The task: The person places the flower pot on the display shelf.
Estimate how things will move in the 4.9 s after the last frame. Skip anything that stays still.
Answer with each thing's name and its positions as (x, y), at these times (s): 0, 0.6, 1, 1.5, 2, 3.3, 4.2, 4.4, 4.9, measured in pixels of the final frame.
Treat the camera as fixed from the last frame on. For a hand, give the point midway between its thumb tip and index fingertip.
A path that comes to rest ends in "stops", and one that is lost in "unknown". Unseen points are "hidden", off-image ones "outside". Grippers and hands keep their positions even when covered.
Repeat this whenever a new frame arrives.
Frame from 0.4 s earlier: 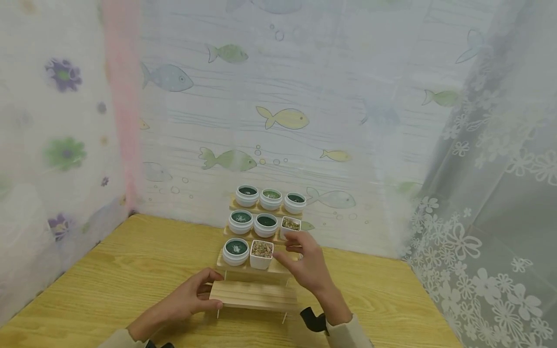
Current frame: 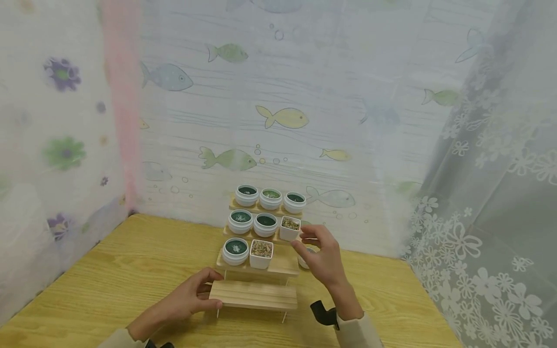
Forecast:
round white flower pot with dark green inside: (305, 260) (305, 260) (305, 260) (305, 260) (308, 258) (309, 258) (316, 244) (316, 240) (314, 237)
right hand: (294, 237) (310, 231) (314, 235) (309, 245) (306, 250) (307, 255) (313, 241) (313, 238) (312, 235)

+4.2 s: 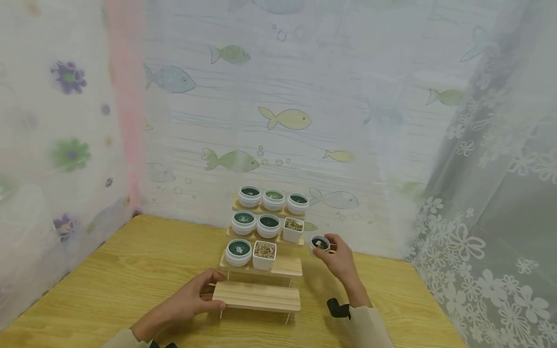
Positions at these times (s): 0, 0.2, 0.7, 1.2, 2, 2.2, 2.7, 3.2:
round white flower pot with dark green inside: (319, 246) (319, 242) (318, 239) (313, 240) (299, 253) (297, 255) (291, 258) (291, 258)
right hand: (316, 242) (316, 239) (315, 236) (310, 238) (295, 251) (293, 253) (288, 256) (287, 256)

